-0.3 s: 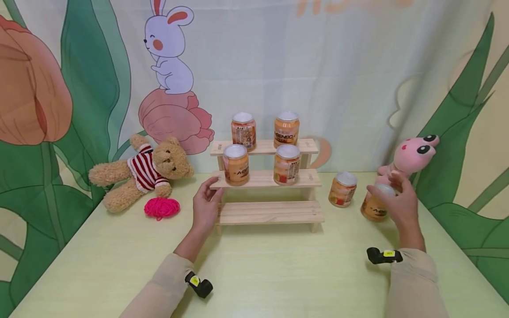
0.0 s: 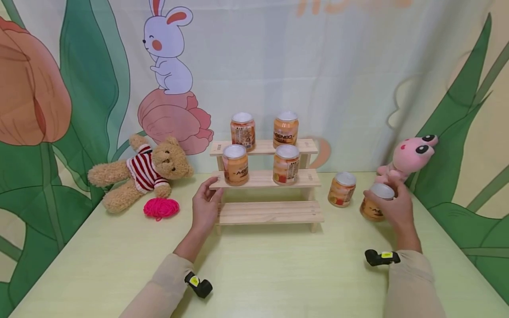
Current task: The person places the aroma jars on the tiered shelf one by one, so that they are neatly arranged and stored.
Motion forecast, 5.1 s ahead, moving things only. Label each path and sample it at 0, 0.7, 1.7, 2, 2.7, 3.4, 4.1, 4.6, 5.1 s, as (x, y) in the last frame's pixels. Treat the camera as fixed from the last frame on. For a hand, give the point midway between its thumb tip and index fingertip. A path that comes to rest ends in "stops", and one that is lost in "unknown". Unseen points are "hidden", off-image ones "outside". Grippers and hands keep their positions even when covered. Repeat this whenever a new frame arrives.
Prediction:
orange jar with white lid: (376, 202) (377, 203) (377, 198) (373, 190) (339, 185) (280, 201) (257, 204) (251, 201) (249, 199)
right hand: (368, 182) (363, 188) (363, 183) (359, 177) (323, 175) (271, 194) (251, 193) stops

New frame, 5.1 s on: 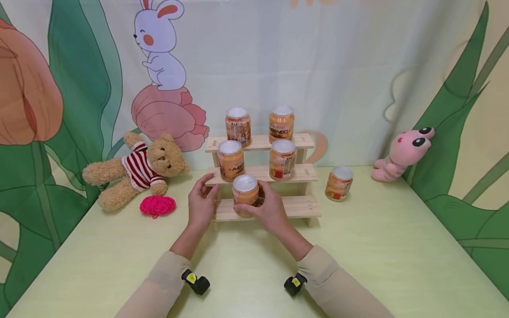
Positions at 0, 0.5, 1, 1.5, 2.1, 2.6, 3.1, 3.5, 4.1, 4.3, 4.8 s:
right hand: (245, 190) (249, 193) (284, 183) (322, 167) (338, 163) (336, 168) (333, 174) (331, 175) (331, 176) (334, 174) (337, 171)

